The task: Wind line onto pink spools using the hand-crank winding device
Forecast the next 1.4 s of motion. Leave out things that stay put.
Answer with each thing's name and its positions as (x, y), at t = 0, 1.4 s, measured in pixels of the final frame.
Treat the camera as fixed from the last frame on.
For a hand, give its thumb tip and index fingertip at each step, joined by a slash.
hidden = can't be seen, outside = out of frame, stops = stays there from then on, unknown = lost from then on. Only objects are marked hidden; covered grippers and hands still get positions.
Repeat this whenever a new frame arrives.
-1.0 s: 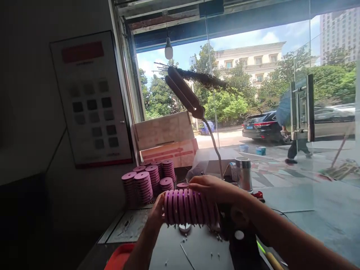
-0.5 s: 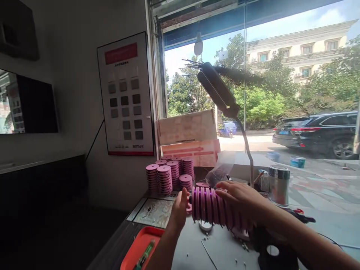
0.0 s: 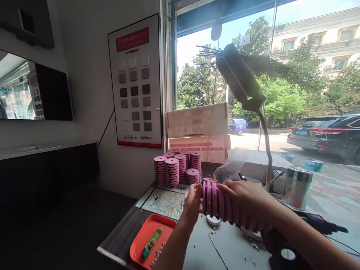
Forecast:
left hand: (200, 183)/(207, 190) (203, 219)/(200, 219)
right hand: (219, 185)/(228, 196) (215, 177)/(234, 193)

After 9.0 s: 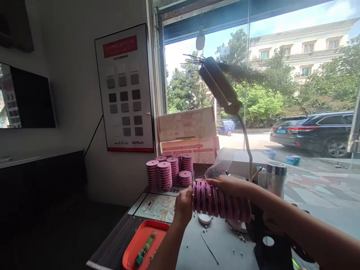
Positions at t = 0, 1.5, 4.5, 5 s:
row of pink spools: (220, 201) (218, 198) (215, 191) (216, 196)
right hand: (206, 180)/(222, 191) (205, 180)/(216, 194) (205, 196)/(215, 182) (205, 182)/(214, 186)

